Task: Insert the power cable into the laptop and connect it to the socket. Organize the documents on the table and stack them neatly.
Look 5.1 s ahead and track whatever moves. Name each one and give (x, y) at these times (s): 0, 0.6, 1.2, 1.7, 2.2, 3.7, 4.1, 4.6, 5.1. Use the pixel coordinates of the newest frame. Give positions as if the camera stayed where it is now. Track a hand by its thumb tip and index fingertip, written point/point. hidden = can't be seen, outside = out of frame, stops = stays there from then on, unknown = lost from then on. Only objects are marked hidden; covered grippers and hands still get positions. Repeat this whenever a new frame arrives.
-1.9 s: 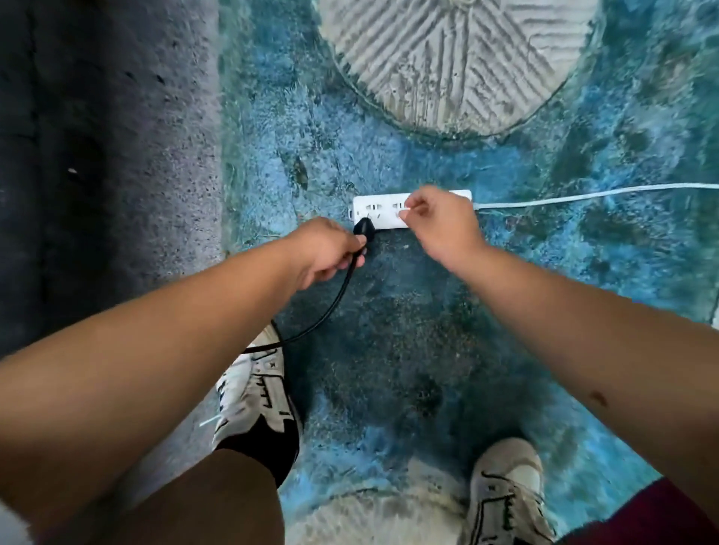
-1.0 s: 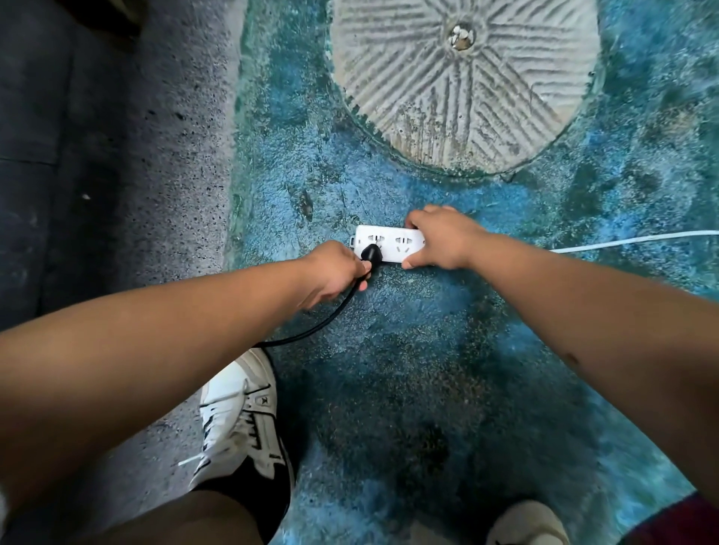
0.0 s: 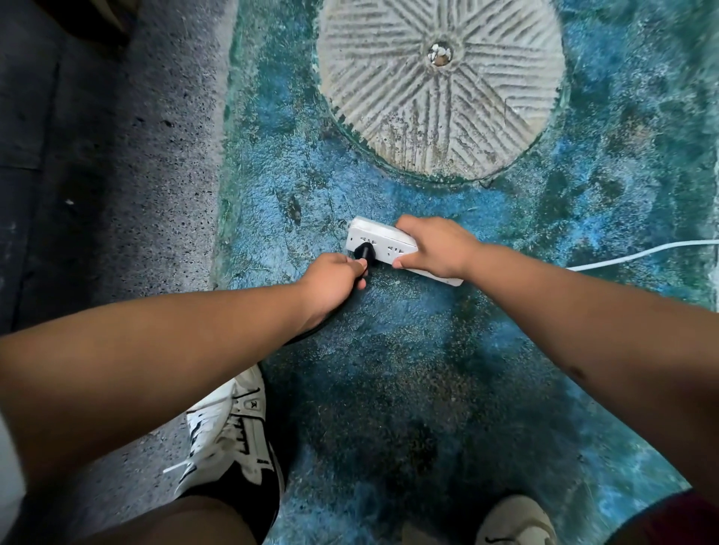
white power strip: (402, 249) (404, 258) (397, 281) (395, 273) (405, 273) stops
black power cable plug: (364, 253) (363, 259) (364, 283) (362, 274) stops
left hand: (362, 263)/(366, 276) (363, 259)/(365, 280) (361, 283)/(361, 304) (371, 247)/(347, 260) (389, 216)/(363, 150) unknown
right hand: (393, 265)/(403, 242) (392, 270)/(397, 249) (388, 291)/(389, 276) (386, 279)/(381, 248) (393, 240)/(422, 182) unknown

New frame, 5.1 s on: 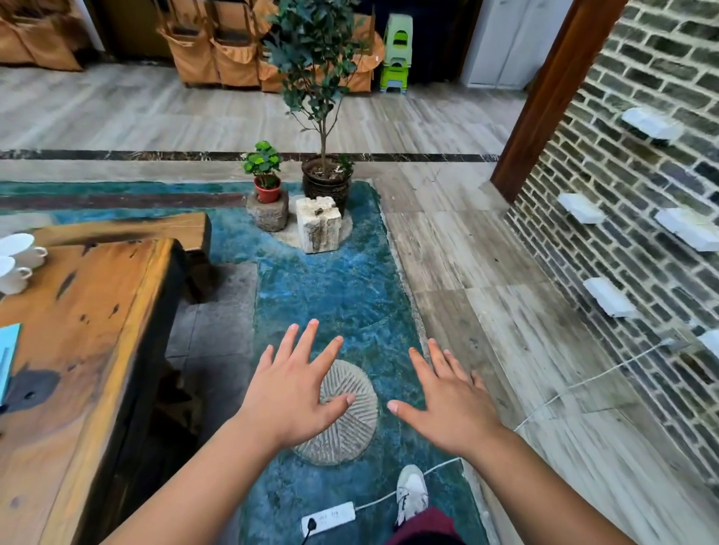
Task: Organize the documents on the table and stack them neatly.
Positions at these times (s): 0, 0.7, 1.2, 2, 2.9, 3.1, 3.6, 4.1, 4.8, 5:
left hand: (352, 393)/(339, 332) (396, 258)/(376, 228) (390, 230)/(369, 205) (177, 274)/(132, 271) (59, 305)/outside (27, 325)/outside outside outside outside outside
right hand: (389, 400)/(411, 343) (408, 274)/(411, 247) (400, 237)/(402, 217) (198, 268)/(179, 247) (65, 300)/(19, 304) (42, 321)/outside outside outside outside outside

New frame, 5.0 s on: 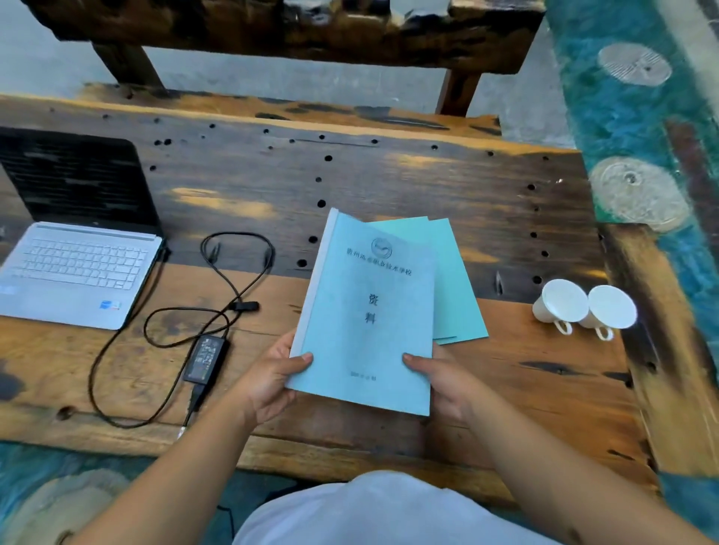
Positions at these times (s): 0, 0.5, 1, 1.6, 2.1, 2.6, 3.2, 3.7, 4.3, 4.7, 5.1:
light blue booklet: (368, 311) (326, 358) (311, 333) stops
teal green booklet: (409, 228) (409, 228) (386, 274) (389, 268) (399, 265) (415, 287) (347, 339) (346, 349) (342, 355) (331, 327) (329, 333)
left hand: (317, 358)/(323, 334) (287, 401)/(293, 381) (323, 396)/(320, 345) (331, 405)/(325, 339) (327, 404)/(327, 341) (378, 347)/(361, 313) (332, 369)/(350, 348) (304, 376)/(313, 357) (357, 321)/(366, 303) (314, 295)/(314, 298) (288, 311)/(293, 316)
right hand: (397, 357)/(392, 341) (380, 379)/(383, 381) (419, 346)/(439, 335) (433, 309)/(452, 312) (447, 297)/(444, 290) (473, 333)/(465, 315) (386, 382)/(409, 352) (385, 374)/(390, 353) (376, 339)/(365, 315) (448, 279)/(404, 324) (368, 334)/(366, 331)

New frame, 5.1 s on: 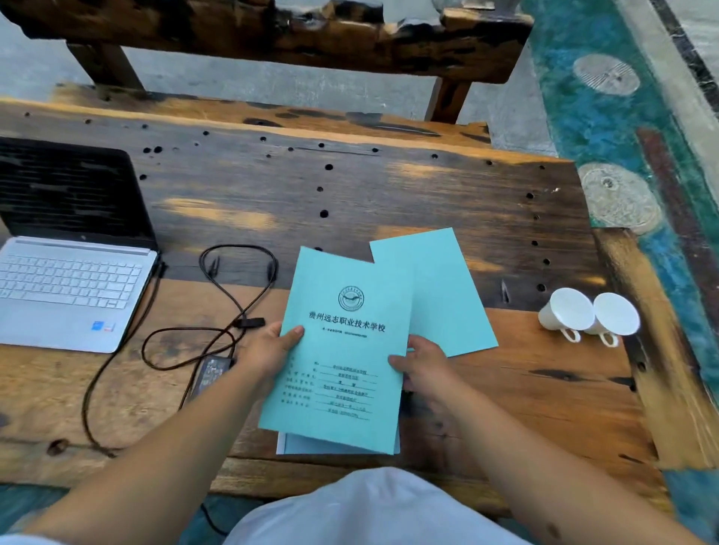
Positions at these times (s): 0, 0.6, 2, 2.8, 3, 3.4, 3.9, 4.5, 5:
teal green booklet: (340, 348) (344, 374) (343, 401) stops
teal green booklet: (440, 292) (440, 292) (436, 284) (423, 327) (409, 335) (411, 325) (338, 292) (354, 336) (379, 346)
left hand: (301, 330)/(305, 334) (297, 374)/(294, 364) (347, 398)/(348, 337) (376, 343)/(387, 319) (371, 358)/(401, 334) (364, 331)/(382, 329) (342, 330)/(342, 318) (317, 337)/(321, 321) (365, 305)/(363, 251)
right hand: (387, 351)/(384, 348) (386, 366)/(385, 359) (438, 335)/(441, 333) (458, 353)/(457, 336) (456, 353)/(445, 360) (427, 368)/(425, 349) (347, 375)/(345, 319) (413, 382)/(414, 360) (438, 341)/(425, 311)

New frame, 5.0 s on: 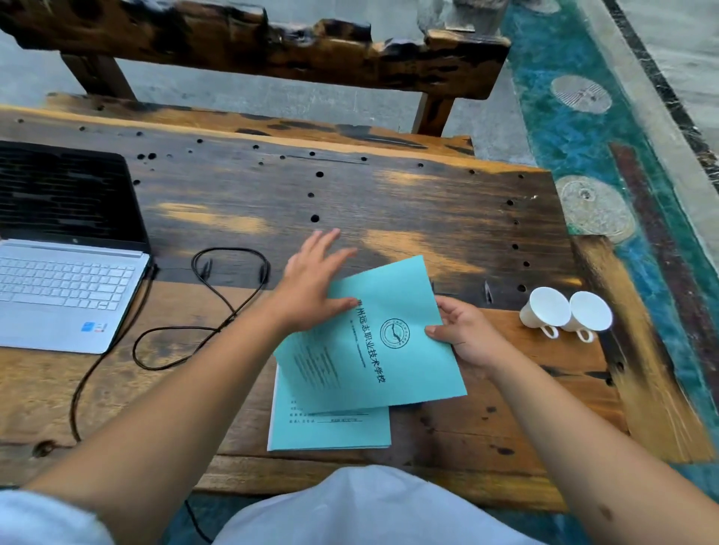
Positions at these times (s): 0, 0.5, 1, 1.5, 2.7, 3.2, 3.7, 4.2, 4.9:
light blue booklet: hidden (276, 436) (276, 436) hidden (354, 252) (346, 280) (349, 232) hidden hidden
teal green booklet: (329, 427) (329, 427) (329, 427) (329, 427) (353, 254) (346, 287) (348, 235) hidden hidden
teal green booklet: (368, 339) (349, 331) (335, 362) (332, 363) (348, 317) (341, 328) (342, 310) (328, 309) (312, 309)
left hand: (354, 299)/(352, 249) (311, 294)/(316, 286) (294, 367)/(292, 351) (285, 363)/(281, 357) (295, 324)/(296, 297) (293, 339)/(297, 307) (298, 324)/(296, 304) (299, 309)/(300, 305) (279, 305)/(273, 296)
right hand: (424, 333)/(411, 304) (448, 300)/(396, 318) (368, 368)/(364, 352) (370, 370)/(375, 359) (380, 332)/(379, 315) (378, 345)/(378, 324) (374, 331)/(379, 308) (358, 312)/(359, 304) (345, 312)/(350, 306)

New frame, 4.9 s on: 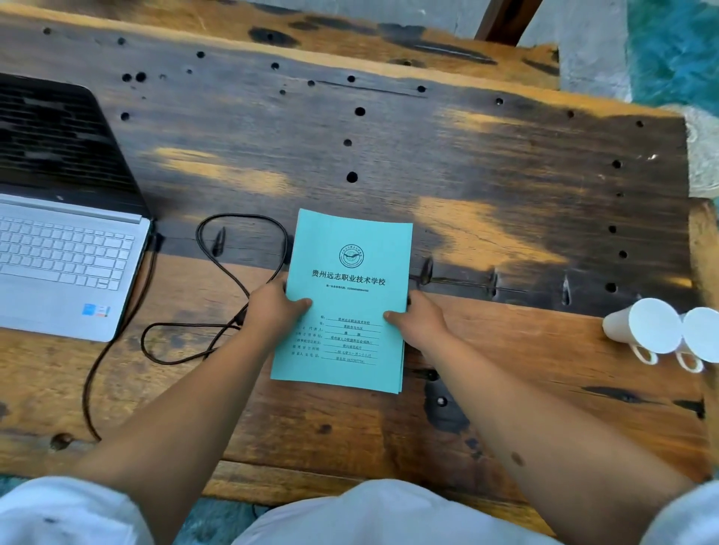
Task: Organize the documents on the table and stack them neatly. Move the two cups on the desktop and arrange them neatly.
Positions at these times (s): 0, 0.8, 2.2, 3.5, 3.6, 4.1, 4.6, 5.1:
white cup: (701, 336) (701, 336) (701, 336) (701, 336) (701, 336) (701, 336) (687, 332) (685, 331)
left hand: (306, 298)/(299, 283) (360, 392)/(338, 318) outside outside outside (710, 375)/(671, 309) (673, 354)/(626, 288) (676, 349)/(634, 299)
right hand: (386, 311)/(391, 299) (418, 414)/(449, 346) outside outside outside outside (685, 357)/(692, 298) (681, 352)/(686, 300)

